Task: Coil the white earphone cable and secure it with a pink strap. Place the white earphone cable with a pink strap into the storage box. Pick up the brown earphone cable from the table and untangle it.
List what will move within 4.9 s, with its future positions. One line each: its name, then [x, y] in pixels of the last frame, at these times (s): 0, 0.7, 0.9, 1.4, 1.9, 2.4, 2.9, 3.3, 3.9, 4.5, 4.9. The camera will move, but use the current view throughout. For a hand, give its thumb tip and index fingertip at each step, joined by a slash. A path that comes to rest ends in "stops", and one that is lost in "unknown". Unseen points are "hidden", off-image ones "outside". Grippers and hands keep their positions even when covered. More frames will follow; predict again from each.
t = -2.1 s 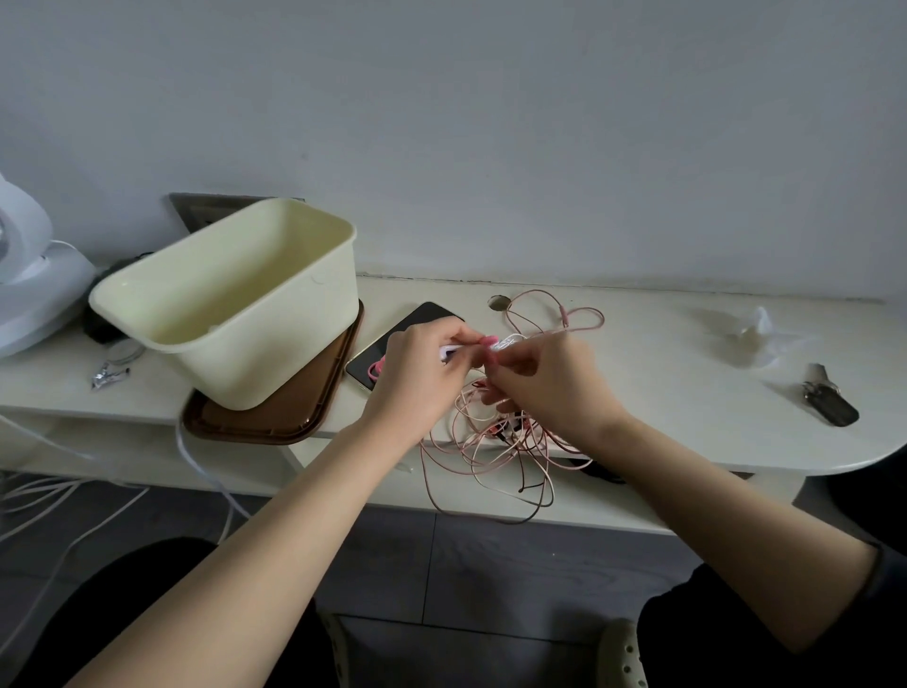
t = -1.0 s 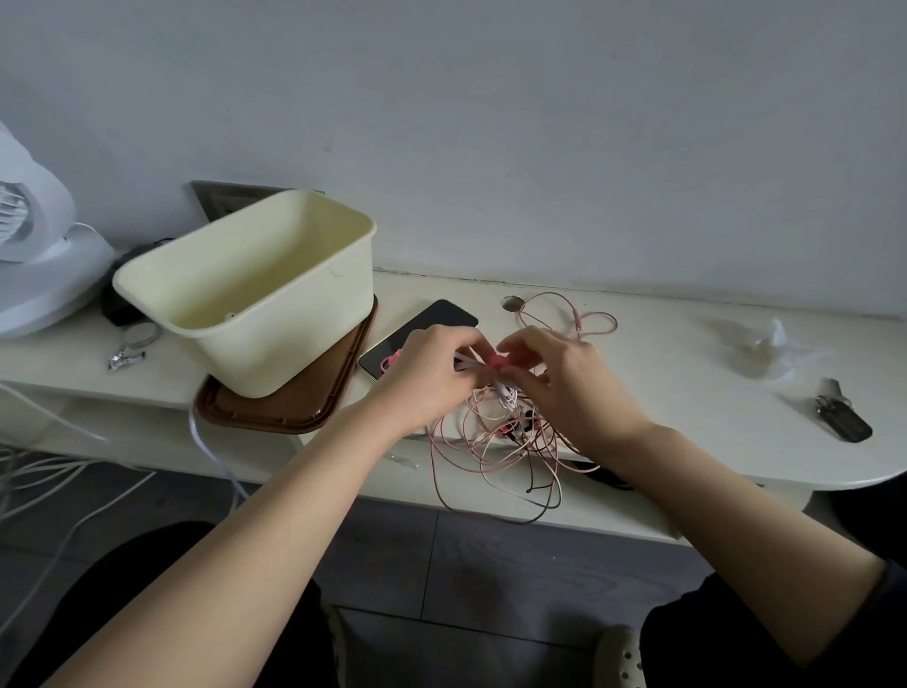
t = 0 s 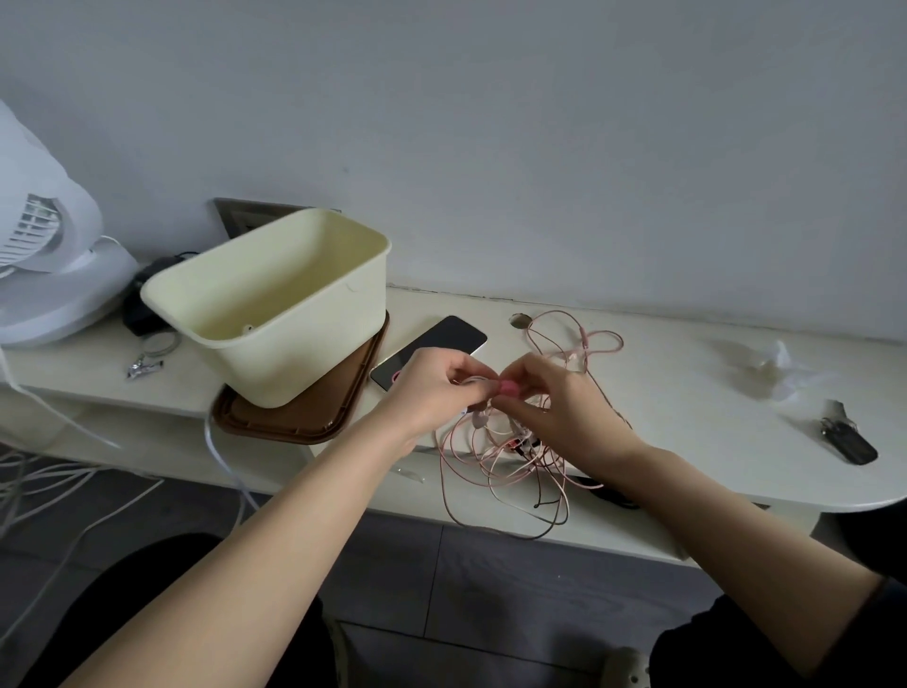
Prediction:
white earphones with pink strap: [500, 389] [422, 339] [333, 272] [263, 279] hidden hidden hidden hidden hidden hidden hidden
tangled brown and pink earphone cables: [519, 444] [519, 444] [519, 444] [519, 444] [519, 444] [527, 429] [539, 405] [545, 400] [543, 389] stops
left hand: [499, 386]/[497, 382] [341, 322]/[349, 305] [240, 316]/[238, 300] [223, 333]/[242, 322] [243, 347]/[253, 320] [471, 414]/[448, 396] [463, 379]/[473, 384] [514, 394]/[505, 396] [514, 353]/[517, 362] [523, 287]/[535, 296] [496, 335]/[499, 350]
right hand: [492, 399]/[500, 390] [423, 337]/[432, 349] [330, 269]/[343, 282] [251, 271]/[283, 269] [326, 277]/[330, 277] [527, 438]/[531, 384] [550, 389]/[553, 382] [569, 348]/[533, 332] [534, 324]/[528, 327] [515, 349]/[517, 326] [606, 378]/[589, 370]

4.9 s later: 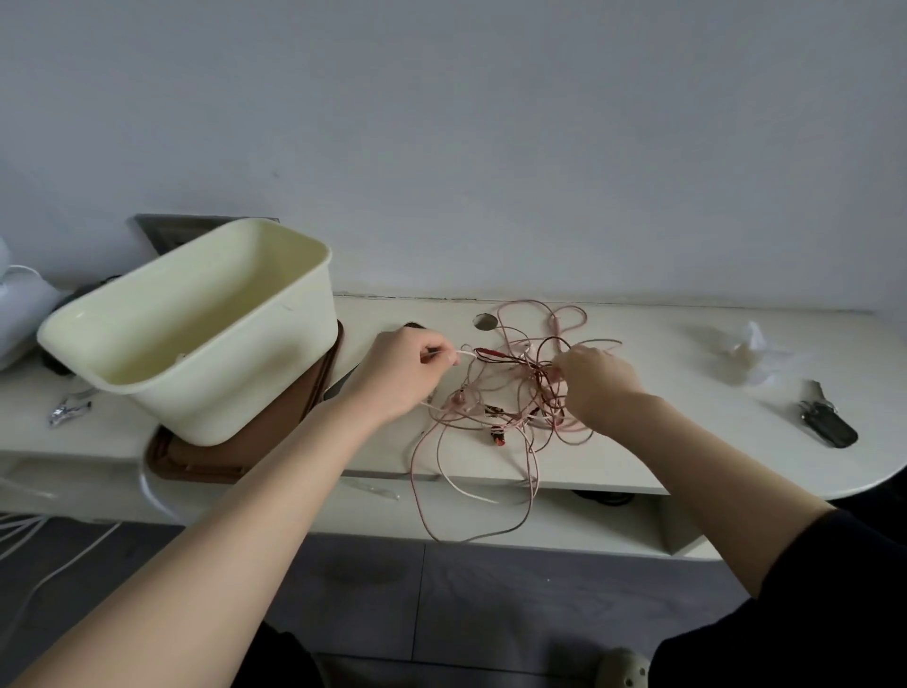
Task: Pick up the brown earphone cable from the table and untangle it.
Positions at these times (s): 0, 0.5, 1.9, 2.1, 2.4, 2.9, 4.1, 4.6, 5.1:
tangled brown and pink earphone cables: [510, 390] [494, 405] [481, 370] [481, 370] [476, 369] [491, 383] [497, 392] [504, 377] [498, 383]
left hand: [450, 347]/[455, 362] [464, 363]/[477, 364] [488, 312]/[490, 310] [466, 360]/[463, 375] [472, 310]/[481, 326] [499, 336]/[498, 322] [495, 357]/[502, 356] [487, 362]/[479, 357] [488, 346]/[471, 375]
right hand: [574, 380]/[557, 372] [496, 362]/[488, 379] [520, 297]/[515, 310] [567, 258]/[555, 270] [593, 316]/[585, 329] [500, 331]/[503, 356] [486, 359]/[489, 352] [522, 308]/[522, 332] [531, 362]/[539, 351]

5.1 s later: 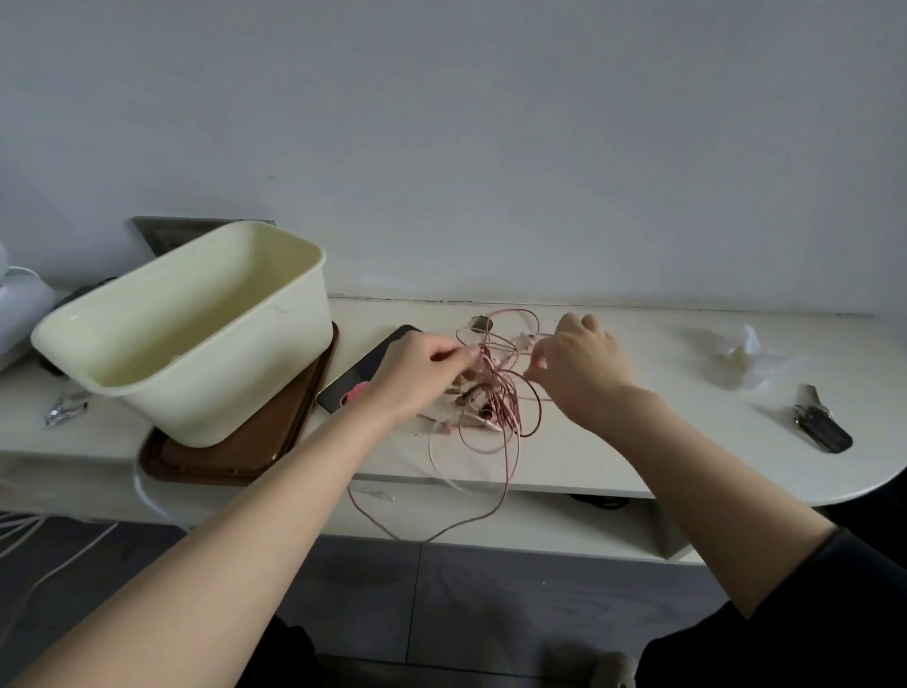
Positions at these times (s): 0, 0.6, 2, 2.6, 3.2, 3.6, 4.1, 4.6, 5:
tangled brown and pink earphone cables: [490, 386] [493, 406] [518, 381] [511, 386] [526, 384] [546, 377] [512, 381] [503, 386] [538, 377]
left hand: [479, 348]/[463, 378] [478, 419]/[472, 409] [419, 377]/[420, 365] [507, 387]/[510, 370] [512, 353]/[506, 369] [454, 357]/[436, 376] [436, 371]/[443, 335] [478, 387]/[488, 388] [435, 333]/[436, 341]
right hand: [523, 365]/[532, 354] [487, 379]/[501, 381] [567, 357]/[557, 351] [518, 353]/[515, 364] [552, 348]/[548, 355] [601, 348]/[592, 353] [545, 353]/[543, 359] [522, 363]/[522, 368] [592, 350]/[593, 354]

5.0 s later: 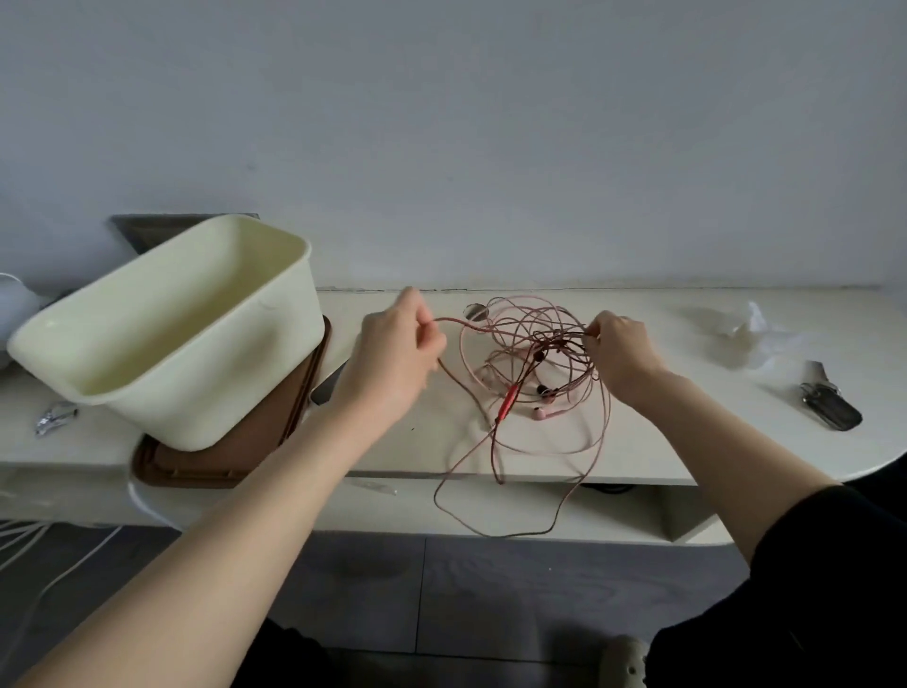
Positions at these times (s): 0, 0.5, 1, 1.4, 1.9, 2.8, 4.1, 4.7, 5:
tangled brown and pink earphone cables: [536, 366] [513, 375] [515, 372] [517, 372] [514, 382] [508, 377] [514, 379] [512, 391] [505, 395]
left hand: [427, 325]/[428, 333] [457, 365]/[469, 353] [482, 407]/[486, 408] [466, 300]/[462, 306] [398, 353]/[411, 335] [428, 311]/[437, 318] [453, 351]/[450, 365] [489, 382]/[479, 370] [478, 377]/[471, 376]
right hand: [591, 335]/[592, 339] [547, 346]/[531, 334] [527, 386]/[520, 379] [537, 393]/[544, 385] [545, 361]/[533, 372] [530, 348]/[509, 338] [527, 333]/[533, 331] [502, 358]/[511, 363] [488, 379]/[493, 364]

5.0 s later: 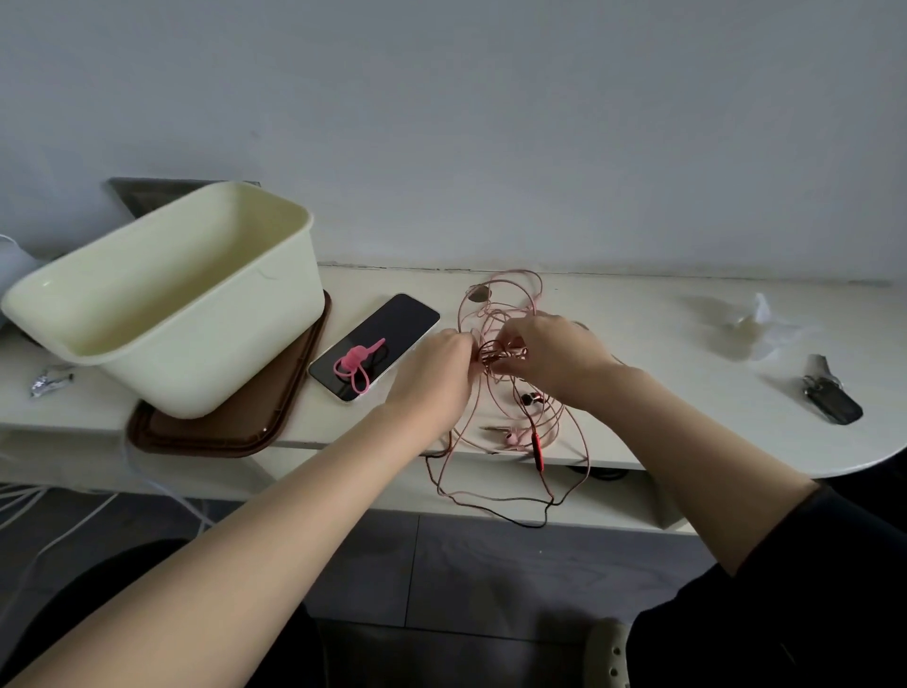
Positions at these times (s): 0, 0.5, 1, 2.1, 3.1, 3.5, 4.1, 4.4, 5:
tangled brown and pink earphone cables: [505, 376] [501, 370] [495, 375] [492, 376] [491, 386] [493, 383] [478, 371] [478, 371] [474, 385]
left hand: [478, 356]/[471, 355] [467, 352]/[467, 350] [486, 349]/[466, 368] [461, 340]/[459, 336] [454, 345]/[479, 338] [467, 368]/[487, 358] [452, 318]/[456, 319] [448, 339]/[438, 318] [436, 346]/[450, 342]
right hand: [489, 359]/[494, 344] [512, 331]/[506, 328] [476, 347]/[494, 343] [503, 335]/[487, 333] [478, 354]/[472, 358] [499, 335]/[502, 329] [500, 357]/[504, 355] [513, 339]/[494, 344] [458, 353]/[456, 335]

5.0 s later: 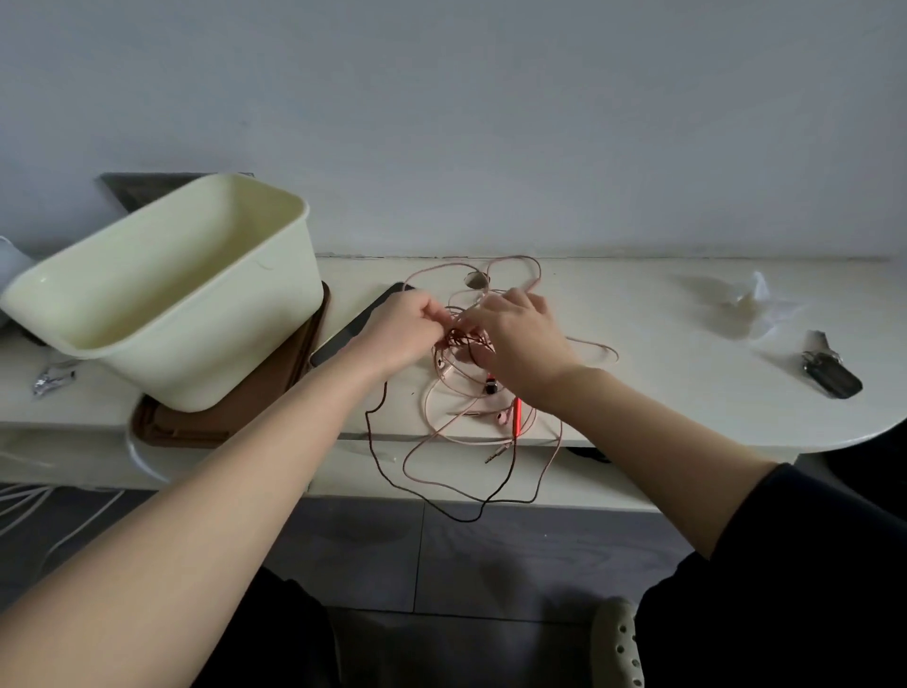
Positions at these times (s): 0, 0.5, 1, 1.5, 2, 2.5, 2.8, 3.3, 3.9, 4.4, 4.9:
tangled brown and pink earphone cables: [476, 369] [494, 365] [478, 376] [480, 364] [487, 366] [494, 367] [491, 373] [492, 374] [488, 373] [490, 368] [499, 359]
left hand: [438, 331]/[452, 327] [371, 314]/[402, 321] [441, 364]/[451, 356] [441, 338]/[427, 323] [438, 340]/[441, 347] [392, 348]/[402, 348] [471, 330]/[465, 325] [468, 341]/[469, 344] [472, 330]/[470, 322] [463, 330]/[464, 320] [459, 323]/[468, 341]
right hand: [460, 338]/[457, 320] [517, 339]/[516, 337] [482, 344]/[472, 332] [489, 319]/[486, 341] [519, 327]/[523, 332] [515, 334]/[521, 335] [494, 325]/[500, 329] [493, 329]/[493, 331] [494, 343]/[481, 334] [498, 319]/[488, 320] [542, 308]/[527, 304]

